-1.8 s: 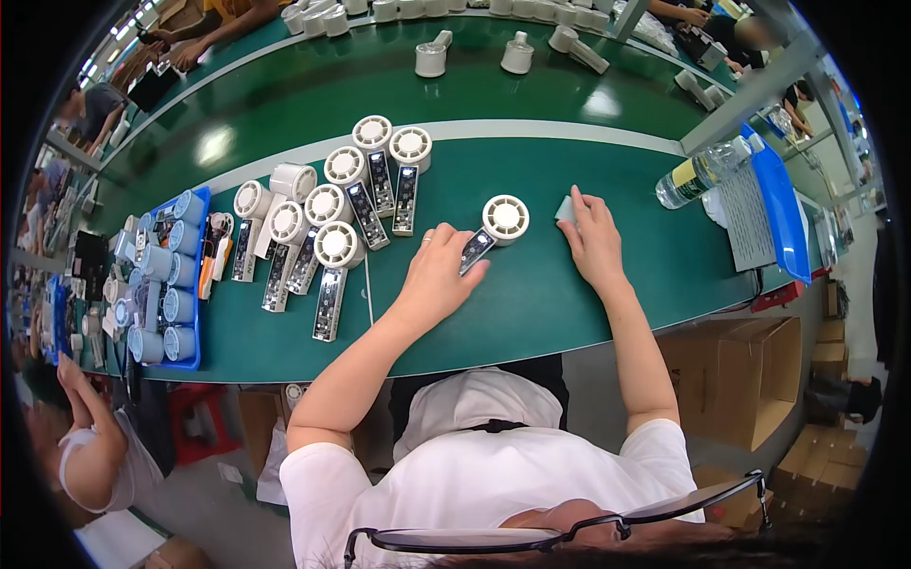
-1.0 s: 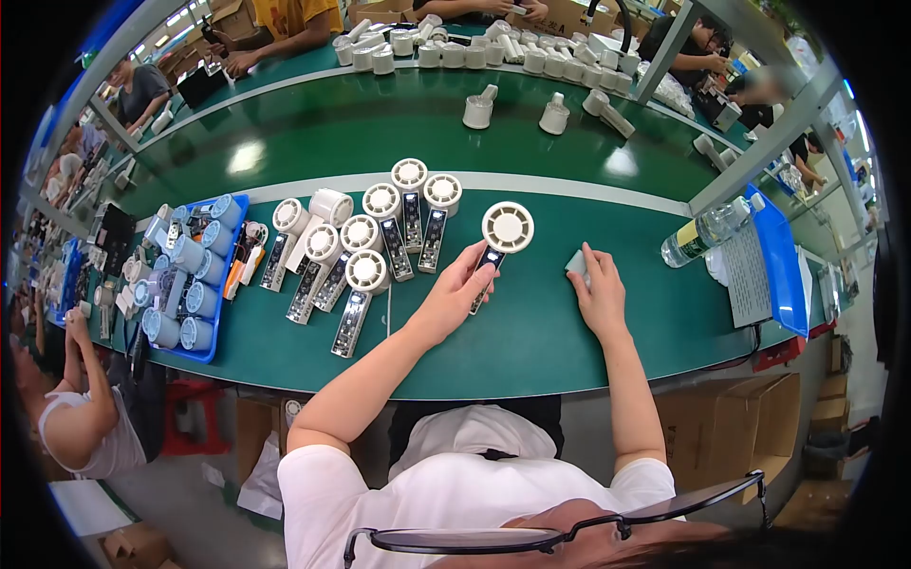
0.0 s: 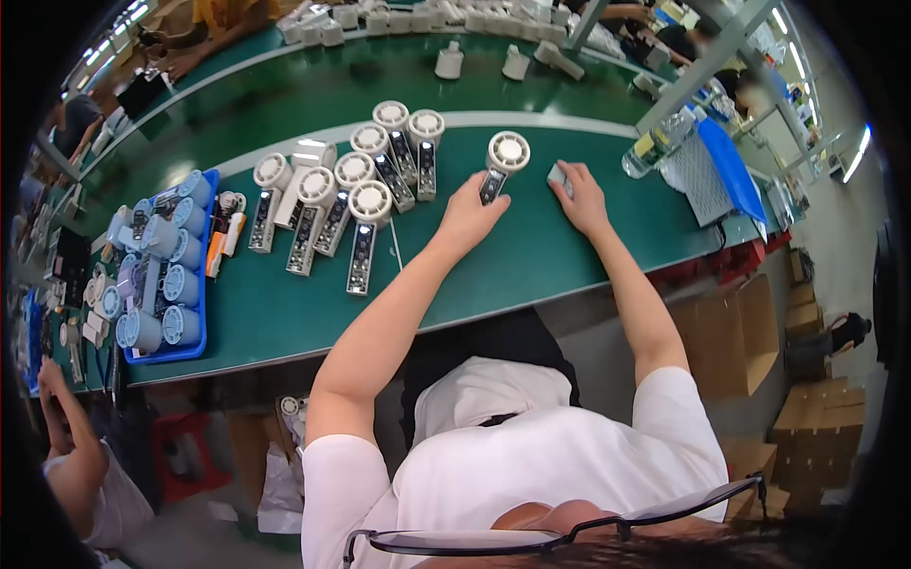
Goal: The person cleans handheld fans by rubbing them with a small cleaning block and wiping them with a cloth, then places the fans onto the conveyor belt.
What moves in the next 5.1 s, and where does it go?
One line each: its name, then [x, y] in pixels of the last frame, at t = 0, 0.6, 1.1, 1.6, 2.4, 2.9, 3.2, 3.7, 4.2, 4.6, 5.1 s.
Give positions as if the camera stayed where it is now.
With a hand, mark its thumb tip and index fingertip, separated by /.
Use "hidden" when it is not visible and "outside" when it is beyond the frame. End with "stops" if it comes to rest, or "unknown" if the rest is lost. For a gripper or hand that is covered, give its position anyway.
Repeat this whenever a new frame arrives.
white handheld fan: [503, 162] [510, 182] [508, 180] [507, 179] [506, 179] [512, 179] [511, 175] [515, 182] [511, 184] [506, 185] [516, 183]
small pale green cleaning block: [558, 176] [562, 176] [529, 173] [520, 169] [517, 173] [522, 184] [510, 179] [523, 193] [547, 151] stops
white cloth: hidden [579, 189] [549, 167] [540, 161] [537, 161] [544, 175] [536, 170] [549, 185] [563, 174] [520, 196] [555, 180]
left hand: [506, 199]/[489, 176] [501, 209]/[501, 175] [497, 211]/[515, 176] [496, 210]/[513, 175] [496, 208]/[513, 179] [503, 205]/[498, 175] [504, 208]/[500, 176] [502, 209]/[500, 177] [499, 211]/[494, 179] stops
right hand: [553, 186]/[560, 167] [566, 182]/[568, 164] [537, 184]/[528, 158] [533, 181]/[518, 156] [530, 180]/[517, 157] [531, 190]/[524, 170] [517, 187]/[516, 164] [531, 202]/[527, 177] [563, 160]/[567, 144] [502, 159]/[490, 161] [565, 166]/[547, 151]

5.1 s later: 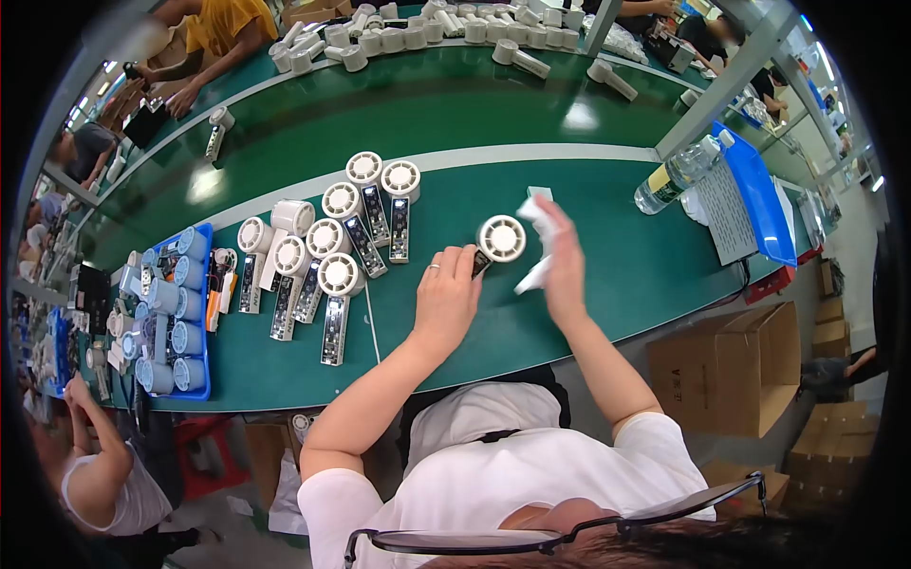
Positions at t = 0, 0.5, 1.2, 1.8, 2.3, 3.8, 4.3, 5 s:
white handheld fan: [494, 246] [503, 249] [470, 238] [455, 267] [451, 287] [512, 292] [370, 68] [371, 87]
white cloth: [537, 245] [523, 226] [494, 279] [493, 297] [480, 309] [537, 265] [544, 235] [558, 246]
left hand: [473, 280]/[467, 247] [474, 277]/[478, 242] [486, 263]/[465, 244] [457, 250]/[438, 233] [461, 284]/[437, 256] [500, 335]/[516, 327] [372, 74]/[351, 62] [503, 250]/[505, 226]
right hand: [548, 230]/[531, 207] [544, 186]/[496, 204] [513, 222]/[457, 231] [479, 296]/[472, 277] [464, 326]/[479, 296] [539, 245]/[510, 251] [584, 210]/[532, 210] [583, 208]/[528, 208]

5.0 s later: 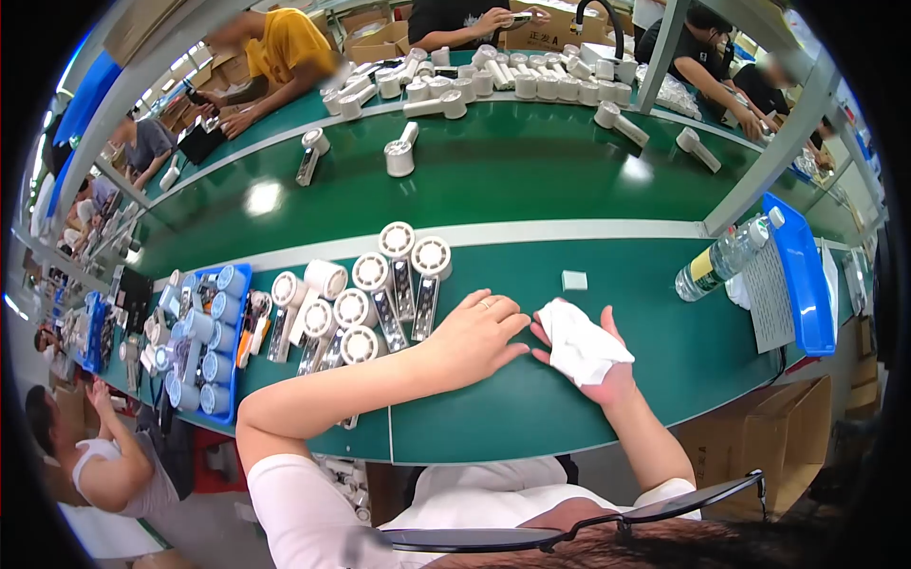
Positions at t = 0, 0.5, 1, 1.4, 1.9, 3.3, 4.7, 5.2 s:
white handheld fan: [312, 154] [312, 154] [324, 147] [380, 142] [510, 349] [485, 370] [485, 393] [477, 392]
white cloth: [581, 343] [581, 341] [588, 345] [581, 343] [594, 332] [509, 383] [490, 410] [518, 409]
left hand: [519, 349]/[525, 324] [339, 186]/[329, 175] [328, 163]/[311, 161] [370, 164]/[377, 181] [497, 371]/[497, 353] [496, 402]/[484, 358] [490, 367]/[494, 340] [475, 332]/[473, 329]
right hand: [613, 304]/[555, 301] [608, 302]/[554, 306] [614, 304]/[557, 319] [604, 301]/[551, 309] [642, 313]/[585, 291] [550, 340]/[488, 339] [484, 409]/[504, 390] [513, 416]/[516, 401]

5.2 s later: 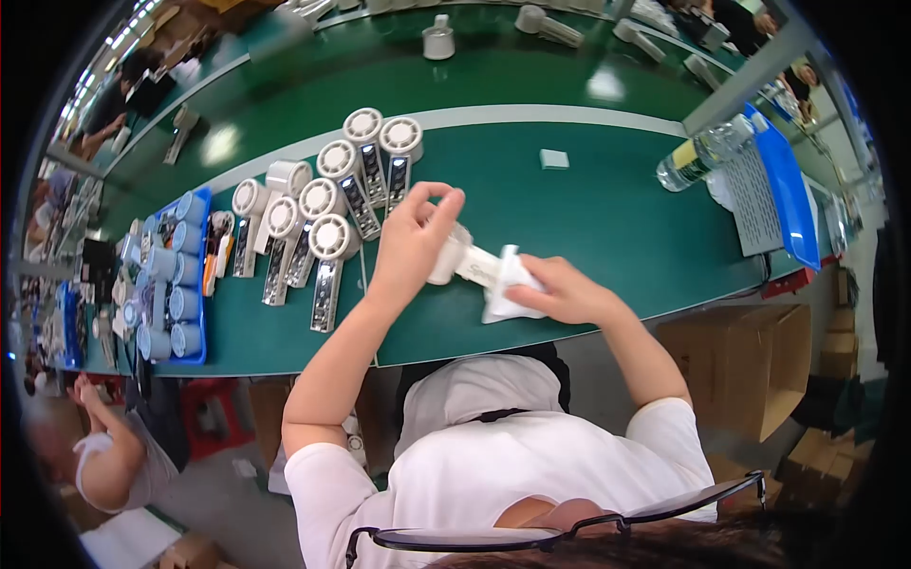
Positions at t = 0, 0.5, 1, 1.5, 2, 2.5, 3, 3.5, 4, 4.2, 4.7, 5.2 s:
white handheld fan: [467, 260] [469, 257] [456, 252] [465, 281] [494, 309] [486, 314] [466, 242] [466, 93] [476, 95] [489, 116] [488, 218] [487, 220]
white cloth: [510, 287] [494, 265] [533, 273] [529, 265] [629, 233] [530, 263] [538, 224] [539, 217] [542, 217] [543, 219] [781, 149] [738, 127]
left hand: [458, 198]/[454, 200] [453, 227]/[463, 232] [398, 226]/[420, 230] [431, 267]/[433, 251] [467, 357]/[489, 349] [466, 351]/[488, 344] [416, 243]/[429, 232] [432, 82]/[435, 76] [441, 76]/[446, 78] [446, 93]/[456, 93] [452, 200]/[460, 195] [453, 206]/[459, 198]
right hand: [506, 295]/[506, 280] [505, 272]/[501, 258] [554, 259]/[521, 254] [540, 262]/[521, 252] [637, 243]/[623, 222] [532, 282]/[526, 251] [549, 210]/[526, 209] [557, 201]/[528, 202] [561, 209]/[534, 208] [560, 206]/[533, 204] [772, 156]/[779, 145] [727, 126]/[750, 118]

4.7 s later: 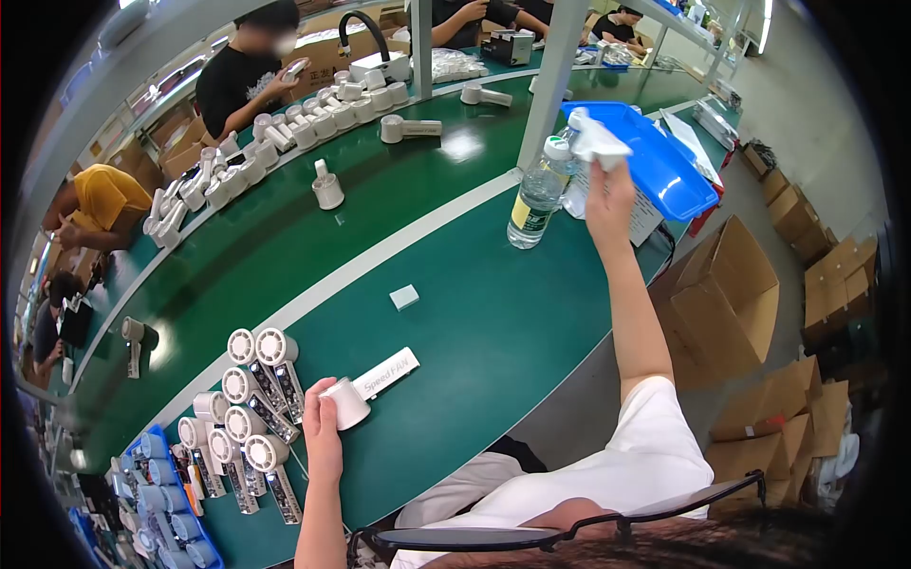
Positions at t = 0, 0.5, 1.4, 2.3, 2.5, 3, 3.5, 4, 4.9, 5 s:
white handheld fan: [364, 390] [364, 392] [368, 396] [353, 399] [351, 396] [353, 395] [368, 394] [368, 396] [364, 410] [363, 410]
white cloth: [599, 144] [548, 155] [602, 146] [395, 410] [399, 406] [396, 408] [401, 333] [391, 348] [402, 360] [402, 360]
clear plastic bottle with yellow label: [539, 196] [533, 205] [545, 199] [524, 209] stops
right hand: [593, 160]/[596, 142] [536, 162]/[555, 136] [579, 151]/[585, 140] [393, 401]/[365, 397] [398, 404]/[367, 403] [400, 399]/[363, 391] [394, 347]/[385, 340] [386, 358]/[377, 349] [406, 316]/[393, 305] [407, 315]/[395, 301]

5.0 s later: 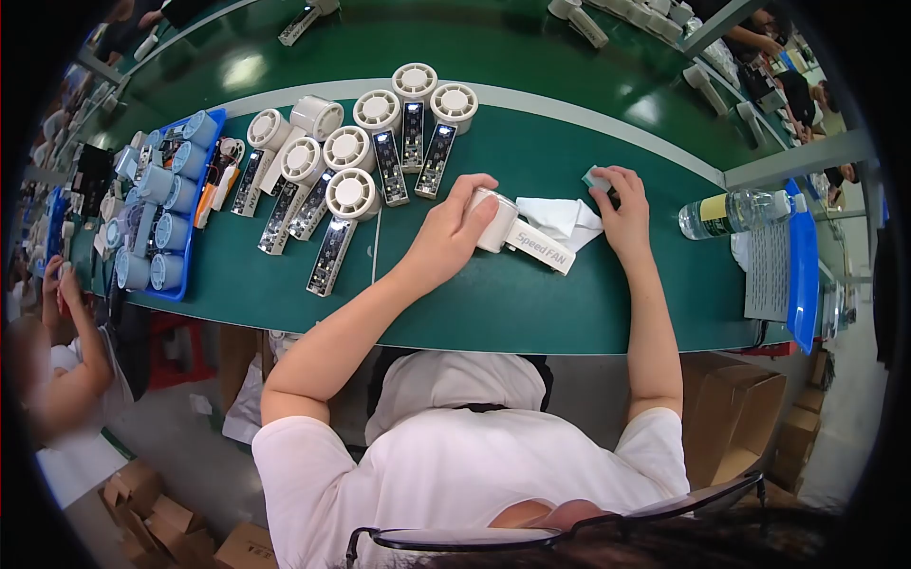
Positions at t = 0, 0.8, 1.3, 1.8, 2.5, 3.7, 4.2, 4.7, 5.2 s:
white handheld fan: [515, 233] [505, 257] [507, 260] [513, 254] [511, 254] stops
small pale green cleaning block: [596, 179] [521, 266] [516, 274] [526, 278] [519, 259] [542, 287] [517, 282] [644, 236] [644, 236]
white cloth: [562, 220] [562, 220] [562, 220] [562, 220] [562, 220] [562, 220] [562, 220] [542, 220] [519, 298]
left hand: [496, 202]/[494, 192] [491, 249]/[474, 233] [490, 259]/[474, 240] [492, 248]/[477, 233] [488, 246]/[477, 233] [488, 247]/[476, 237] [491, 250]/[478, 236] [484, 247]/[477, 239] [491, 251]/[480, 234]
right hand: [595, 191]/[597, 171] [521, 282]/[535, 249] [514, 282]/[524, 262] [526, 282]/[540, 262] [517, 266]/[531, 251] [546, 283]/[555, 271] [519, 286]/[530, 271] [561, 232]/[550, 214] [535, 303]/[523, 298]

